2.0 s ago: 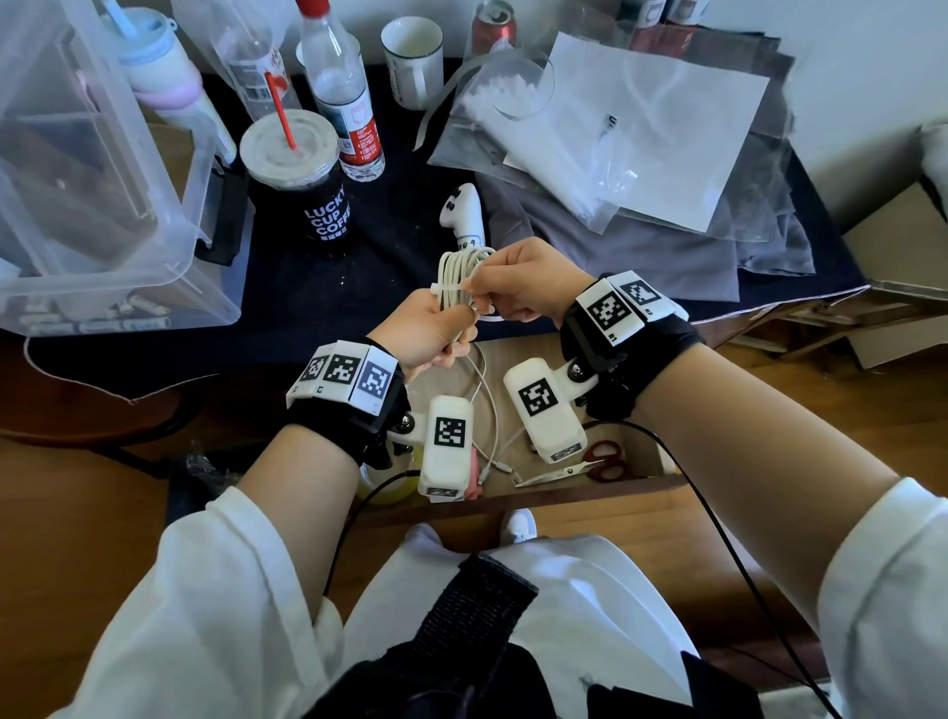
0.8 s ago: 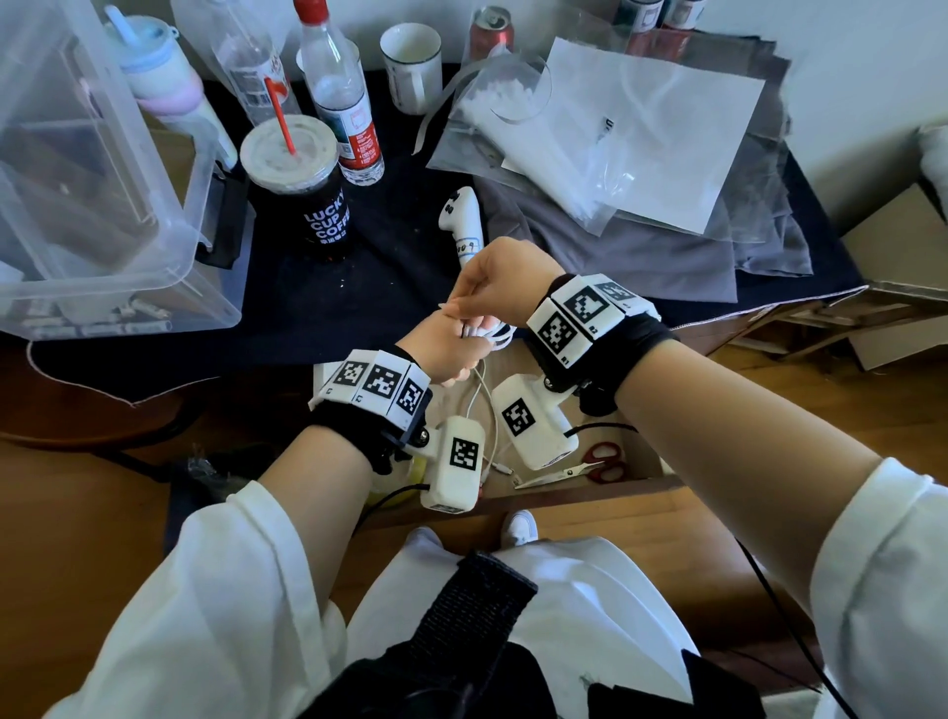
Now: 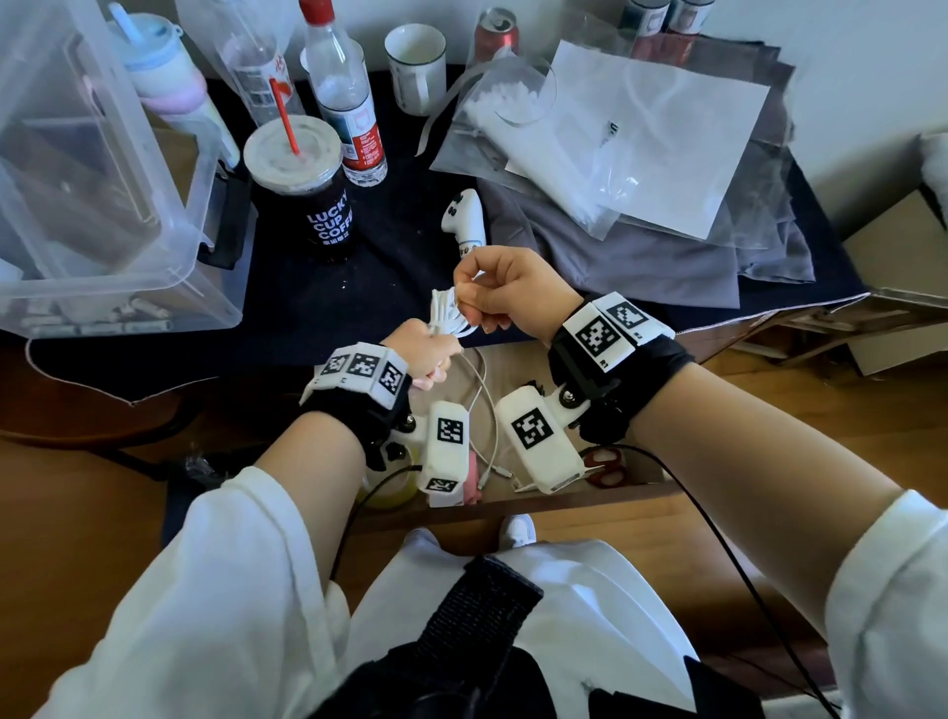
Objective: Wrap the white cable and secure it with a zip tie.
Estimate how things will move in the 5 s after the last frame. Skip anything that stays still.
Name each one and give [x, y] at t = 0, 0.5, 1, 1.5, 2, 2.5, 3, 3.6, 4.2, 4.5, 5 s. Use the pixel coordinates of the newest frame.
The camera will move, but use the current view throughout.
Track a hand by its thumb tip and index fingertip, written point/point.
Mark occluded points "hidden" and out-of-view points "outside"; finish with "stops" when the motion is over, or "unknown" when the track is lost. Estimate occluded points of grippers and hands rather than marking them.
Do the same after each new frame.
bundled white cable: [447, 314] [430, 293] [466, 295] [463, 289] [462, 255] [456, 268] [449, 277] [459, 249] [445, 258] [446, 269] [468, 277]
white zip tie: [452, 307] [470, 304] [468, 317] [470, 298] [472, 278] [473, 279] [481, 268] [491, 252] [487, 247] [501, 226] [499, 289]
left hand: [458, 351]/[448, 355] [434, 317]/[438, 318] [473, 330]/[478, 338] [470, 327]/[473, 333] [477, 292]/[481, 297] [477, 251]/[483, 284] [485, 250]/[508, 284] [486, 229]/[483, 249] [446, 258]/[476, 253] [444, 267]/[476, 266] [468, 286]/[494, 277]
right hand: [460, 292]/[466, 295] [504, 285]/[503, 291] [469, 314]/[473, 335] [474, 305]/[477, 315] [476, 271]/[474, 283] [478, 282]/[483, 303] [482, 264]/[514, 279] [504, 255]/[551, 260] [500, 247]/[507, 230] [504, 220]/[488, 220] [482, 257]/[497, 279]

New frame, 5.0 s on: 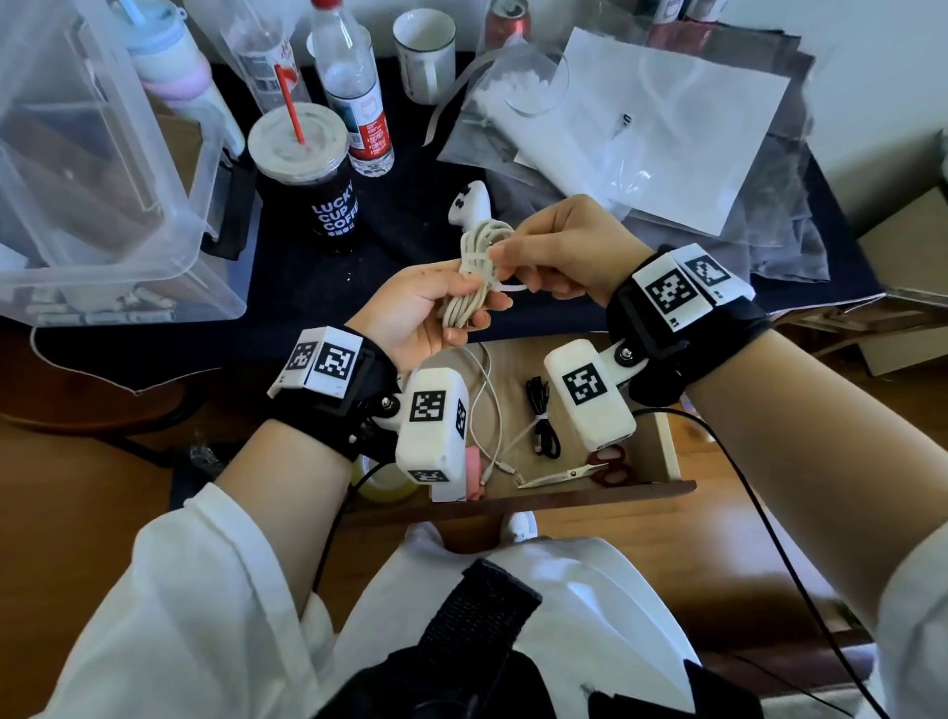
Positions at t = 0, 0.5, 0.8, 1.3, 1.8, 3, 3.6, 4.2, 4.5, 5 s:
bundled white cable: [476, 273] [485, 281] [486, 275] [497, 274] [499, 279] [495, 288] [494, 316] [514, 351] [507, 337] [566, 384]
white zip tie: [507, 286] [518, 299] [518, 295] [524, 298] [522, 299] [513, 328] [513, 347] [510, 310] [510, 339] [564, 384]
left hand: [475, 282]/[502, 273] [494, 301]/[500, 291] [491, 291]/[492, 278] [479, 282]/[505, 270] [480, 288]/[507, 280] [492, 298]/[514, 287] [491, 333]/[487, 312] [498, 366]/[506, 345] [495, 327]/[518, 337] [557, 377]/[573, 403]
right hand: [490, 253]/[505, 275] [508, 278]/[521, 286] [509, 268]/[515, 279] [522, 263]/[530, 271] [519, 269]/[535, 270] [492, 291]/[518, 294] [479, 307]/[480, 297] [516, 278]/[522, 279] [548, 372]/[536, 350] [567, 395]/[555, 385]

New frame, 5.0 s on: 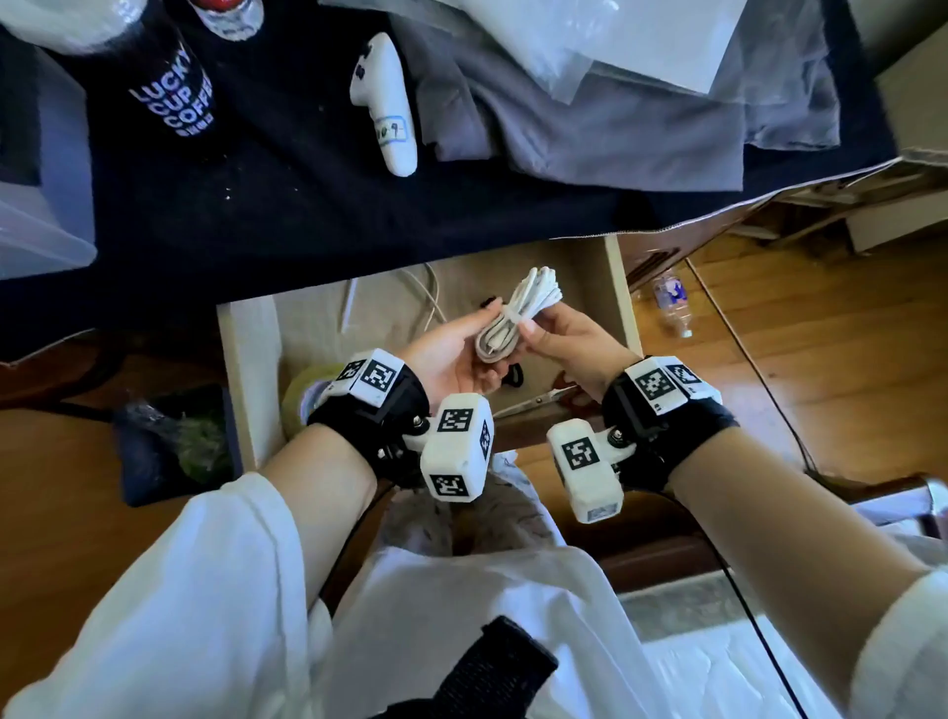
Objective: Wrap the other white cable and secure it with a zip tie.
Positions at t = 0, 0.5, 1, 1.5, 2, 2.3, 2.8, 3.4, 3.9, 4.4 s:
bundled white cable: [515, 314] [541, 311] [540, 323] [567, 308] [563, 315] [563, 315] [563, 315] hidden hidden hidden
white zip tie: [512, 314] hidden hidden hidden hidden [587, 339] [587, 339] hidden hidden hidden
thin white cable: [428, 297] [428, 297] [428, 297] [428, 297] [428, 297] [428, 297] [438, 321] [391, 293] [331, 298] [357, 277]
white zip tie: hidden hidden hidden hidden hidden hidden hidden hidden [266, 256] [368, 229]
bundled black cable: [511, 371] [511, 371] [515, 325] [545, 324] [538, 311] [538, 311] [538, 311] hidden hidden hidden
left hand: [505, 305]/[526, 335] [480, 309]/[487, 318] [504, 302]/[519, 320] [536, 301]/[550, 315] [368, 322]/[388, 315] [360, 338]/[381, 335] [397, 321]/[433, 336] [345, 279]/[364, 291] [293, 250]/[311, 261] [376, 254]/[401, 269]
right hand: [518, 325]/[503, 315] [522, 331]/[532, 324] [548, 345]/[557, 325] [558, 333]/[565, 313] [472, 336]/[460, 331] [452, 352]/[457, 348] [437, 361]/[433, 356] [423, 279]/[470, 301] [463, 283]/[459, 276] [406, 236]/[375, 206]

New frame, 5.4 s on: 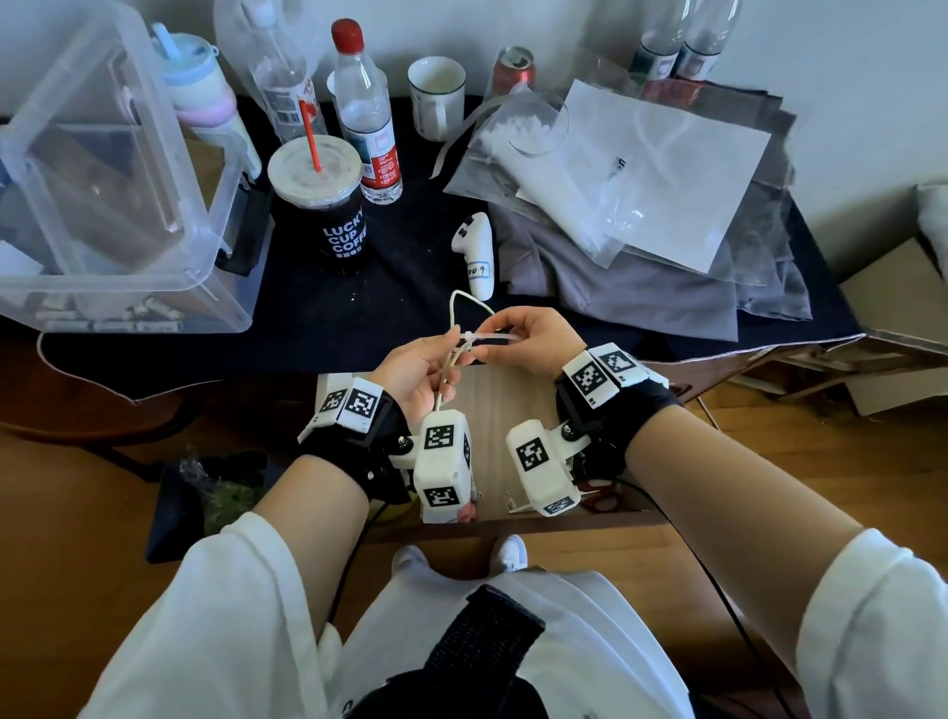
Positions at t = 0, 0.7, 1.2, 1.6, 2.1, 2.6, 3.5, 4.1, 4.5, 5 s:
thin white cable: [453, 353] [453, 348] [451, 330] [449, 349] [456, 373] [436, 333] [334, 334] [459, 292] [502, 283] [476, 341]
white zip tie: [486, 338] [465, 341] [459, 317] [463, 336] [465, 337] [449, 343] [399, 266] [423, 275] stops
left hand: [462, 329]/[466, 342] [458, 331]/[468, 327] [444, 315]/[464, 322] [466, 307]/[474, 331] [463, 321]/[474, 357] [395, 318]/[414, 332] [328, 332]/[347, 321] [459, 329]/[481, 326] [426, 329]/[455, 343] [480, 327]/[478, 355]
right hand: [469, 354]/[475, 340] [461, 332]/[481, 332] [463, 311]/[488, 310] [461, 333]/[483, 326] [470, 346]/[487, 338] [505, 317]/[524, 317] [456, 303]/[462, 296] [474, 257]/[460, 291] [555, 320]/[541, 317] [481, 309]/[507, 340]

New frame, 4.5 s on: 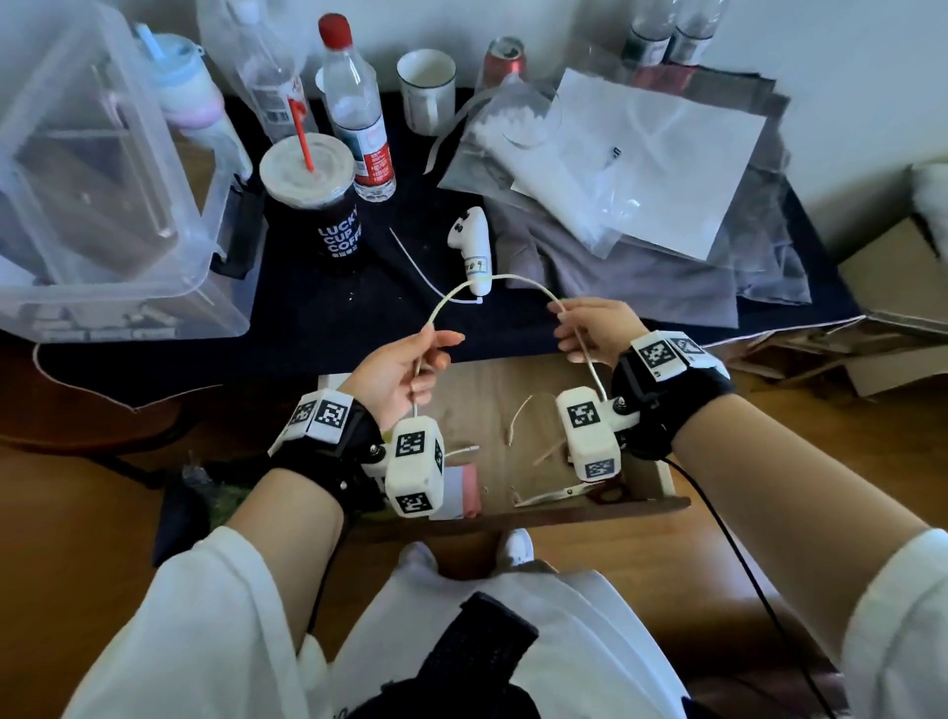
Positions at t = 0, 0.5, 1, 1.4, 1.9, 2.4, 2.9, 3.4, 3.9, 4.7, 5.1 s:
thin white cable: [501, 277] [477, 337] [478, 349] [493, 330] [505, 292] [478, 358] [492, 328] [504, 330] [486, 319] [493, 312] [487, 303]
left hand: [426, 326]/[456, 339] [481, 322]/[480, 351] [471, 341]/[491, 357] [459, 337]/[468, 362] [448, 308]/[464, 332] [469, 278]/[496, 273] [487, 303]/[514, 353] [474, 279]/[489, 315] [468, 257]/[489, 262] [490, 328]/[512, 326] [472, 272]/[496, 311]
right hand: [555, 312]/[541, 310] [481, 304]/[508, 334] [486, 323]/[486, 339] [516, 306]/[520, 331] [544, 279]/[550, 313] [485, 385]/[481, 388] [489, 336]/[498, 318] [498, 285]/[504, 313] [493, 355]/[496, 365] [493, 314]/[493, 304] [514, 271]/[498, 269]

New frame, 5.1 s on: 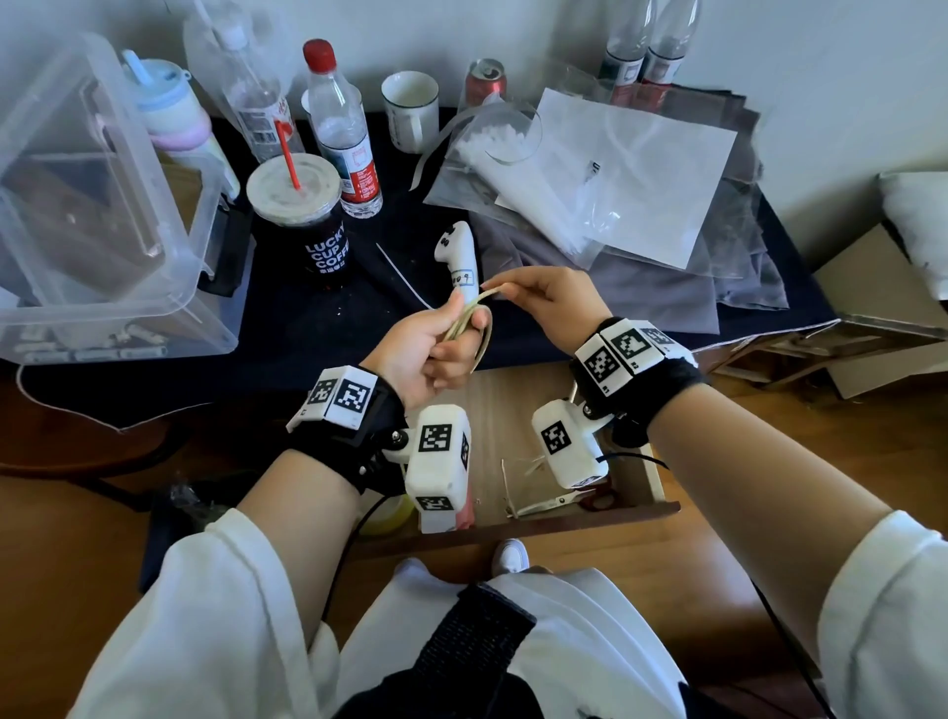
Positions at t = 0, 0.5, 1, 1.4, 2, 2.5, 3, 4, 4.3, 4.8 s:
thin white cable: [472, 316] [472, 317] [450, 329] [462, 347] [467, 308] [446, 316] [458, 361] [452, 320] [442, 325] [419, 355]
left hand: [457, 285]/[482, 323] [460, 253]/[486, 250] [459, 301]/[467, 284] [463, 341]/[484, 352] [426, 250]/[455, 274] [444, 274]/[466, 286] [461, 304]/[474, 356] [428, 266]/[423, 312] [419, 277]/[444, 318] [392, 306]/[411, 329]
right hand: [498, 283]/[483, 282] [477, 349]/[479, 354] [463, 375]/[471, 378] [476, 326]/[485, 319] [493, 316]/[487, 330] [461, 366]/[463, 369] [466, 329]/[468, 314] [453, 327]/[452, 348] [456, 324]/[456, 343] [436, 363]/[460, 374]

